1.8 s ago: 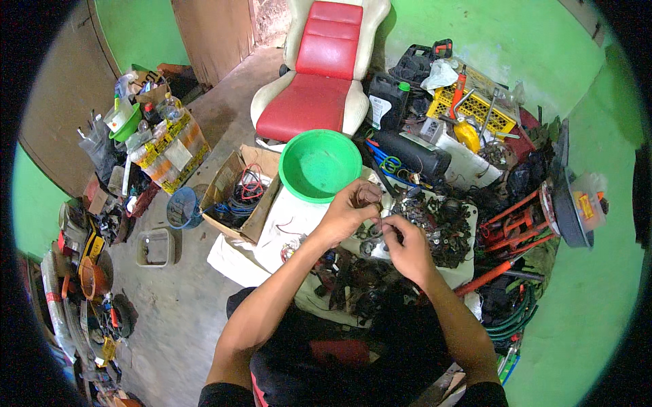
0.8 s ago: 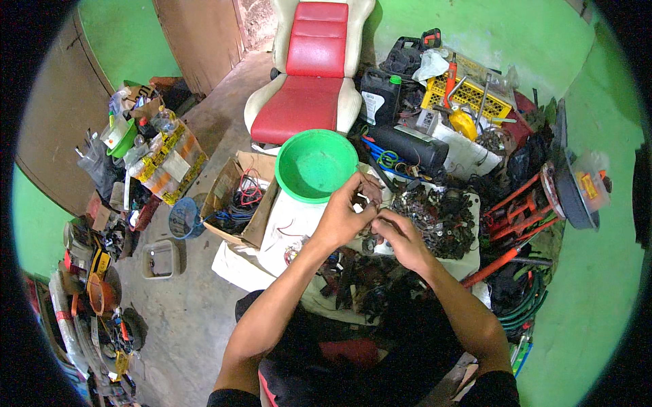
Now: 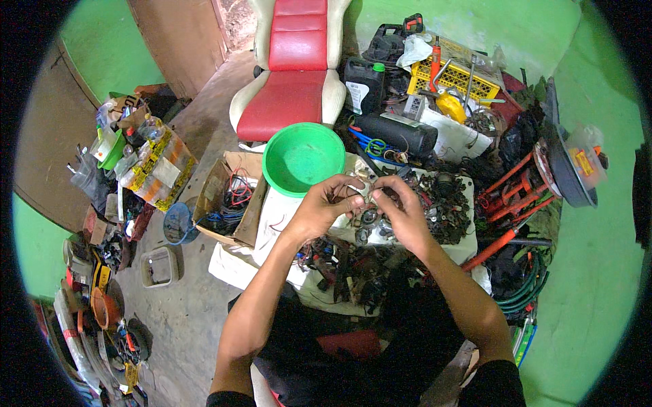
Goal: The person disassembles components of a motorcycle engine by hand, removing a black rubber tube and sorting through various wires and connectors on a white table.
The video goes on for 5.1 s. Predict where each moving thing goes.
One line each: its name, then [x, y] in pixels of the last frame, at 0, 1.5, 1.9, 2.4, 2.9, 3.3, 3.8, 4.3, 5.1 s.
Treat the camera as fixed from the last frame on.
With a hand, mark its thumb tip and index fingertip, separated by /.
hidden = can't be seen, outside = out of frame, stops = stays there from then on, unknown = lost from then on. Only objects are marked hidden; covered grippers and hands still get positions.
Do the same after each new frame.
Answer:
tangled thin reddish-brown wire: [361, 193] [364, 207] [346, 225] [357, 192] [359, 185] [351, 189] [354, 198] [357, 210] [360, 224]
left hand: [365, 201]/[362, 190] [357, 207]/[364, 200] [336, 206]/[331, 197] [346, 189]/[354, 189] [370, 202]/[359, 167] [340, 179]/[342, 175] [356, 199]/[348, 195] [365, 216]/[356, 214] [355, 231]/[348, 231]
right hand: [376, 193]/[374, 189] [372, 206]/[371, 203] [356, 225]/[354, 217] [377, 199]/[371, 200] [372, 200]/[370, 195] [376, 193]/[371, 198] [375, 205]/[373, 201] [367, 220]/[368, 210] [375, 213]/[375, 208]

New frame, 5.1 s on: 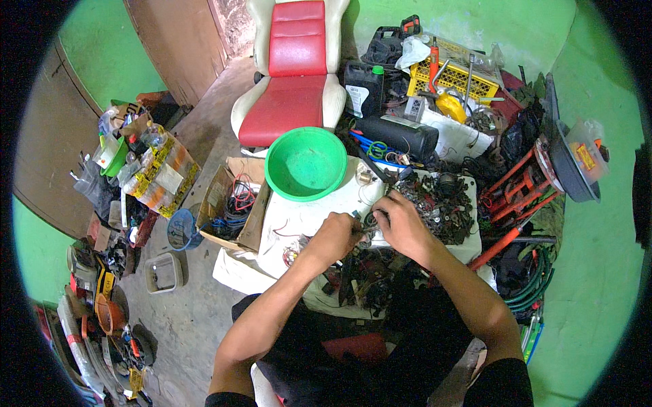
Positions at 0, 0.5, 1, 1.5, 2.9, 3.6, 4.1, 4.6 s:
tangled thin reddish-brown wire: [364, 226] [364, 210] [362, 201] [364, 203] [369, 205] [368, 214] [360, 204] [354, 202]
left hand: [358, 233]/[352, 233] [361, 209]/[363, 216] [357, 194]/[364, 208] [360, 193]/[364, 199] [364, 210]/[360, 207] [364, 207]/[351, 215] [356, 206]/[350, 205] [346, 205]/[343, 200]
right hand: [378, 214]/[378, 210] [381, 206]/[381, 199] [370, 215]/[369, 206] [373, 210]/[378, 202] [371, 212]/[368, 212] [375, 218]/[379, 220] [396, 185]/[387, 195] [404, 188]/[388, 195]

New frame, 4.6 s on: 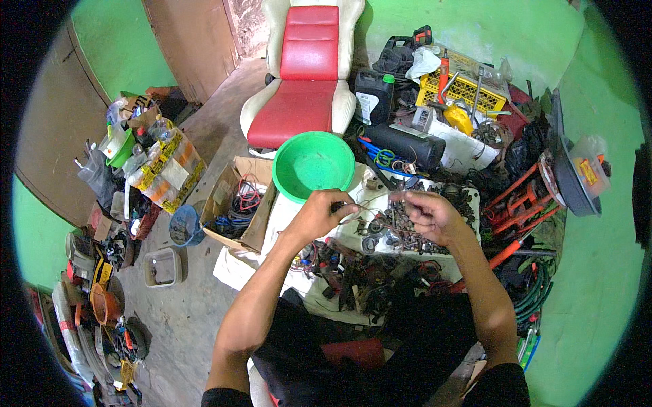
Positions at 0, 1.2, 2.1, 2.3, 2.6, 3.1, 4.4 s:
tangled thin reddish-brown wire: [362, 208] [308, 201] [282, 178] [293, 180] [333, 193] [353, 224] [364, 227]
left hand: [354, 210]/[351, 205] [305, 200]/[302, 197] [264, 177]/[262, 176] [279, 179]/[280, 179] [329, 190]/[330, 190] [351, 207]/[352, 231] [364, 221]/[366, 225]
right hand: [411, 196]/[395, 202] [469, 187]/[467, 190] [507, 216]/[518, 211] [478, 256]/[489, 233] [382, 217]/[389, 185] [375, 223]/[375, 222] [379, 232]/[378, 229]

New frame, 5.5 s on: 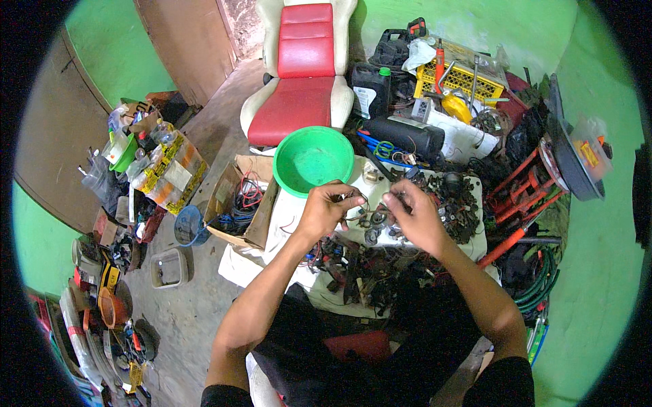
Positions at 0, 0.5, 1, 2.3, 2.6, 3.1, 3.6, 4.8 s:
tangled thin reddish-brown wire: [361, 203] [375, 213] [370, 206] [329, 190] [324, 181] [320, 184] [311, 188] [295, 183]
thin black rubber tube: hidden hidden [394, 188] [406, 180] [424, 169] [450, 176] [473, 169] hidden
left hand: [365, 200]/[364, 199] [373, 209]/[375, 205] [374, 198]/[373, 195] [323, 183]/[323, 182] [319, 176]/[318, 176] [311, 180]/[309, 178] [300, 185]/[297, 183] [282, 180]/[283, 181]
right hand: [388, 197]/[389, 196] [382, 208]/[370, 213] [389, 189]/[384, 192] [443, 182]/[420, 186] [462, 178]/[438, 179] [459, 172]/[456, 176] [482, 169]/[483, 173] [435, 245]/[435, 212]

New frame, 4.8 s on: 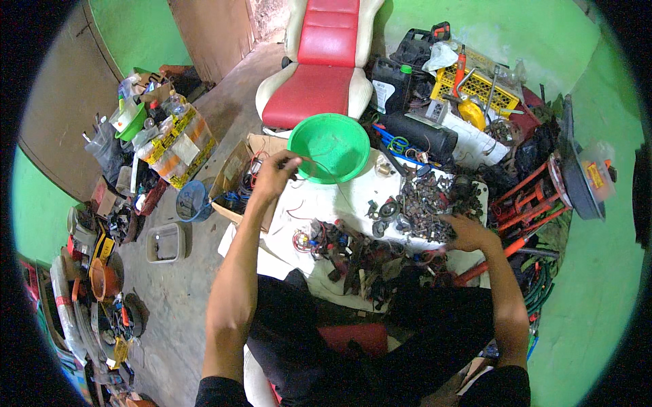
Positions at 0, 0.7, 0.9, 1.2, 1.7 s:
tangled thin reddish-brown wire: [311, 166] [365, 200] [361, 191] [371, 189] [371, 190]
left hand: [299, 161]/[298, 162] [361, 195]/[358, 196] [358, 186]/[353, 187] [367, 171]/[370, 179] [382, 182]/[376, 181]
right hand: [442, 242]/[444, 210] [414, 194]/[408, 197] [419, 198]/[412, 200] [387, 225]/[384, 223] [393, 214]/[391, 215]

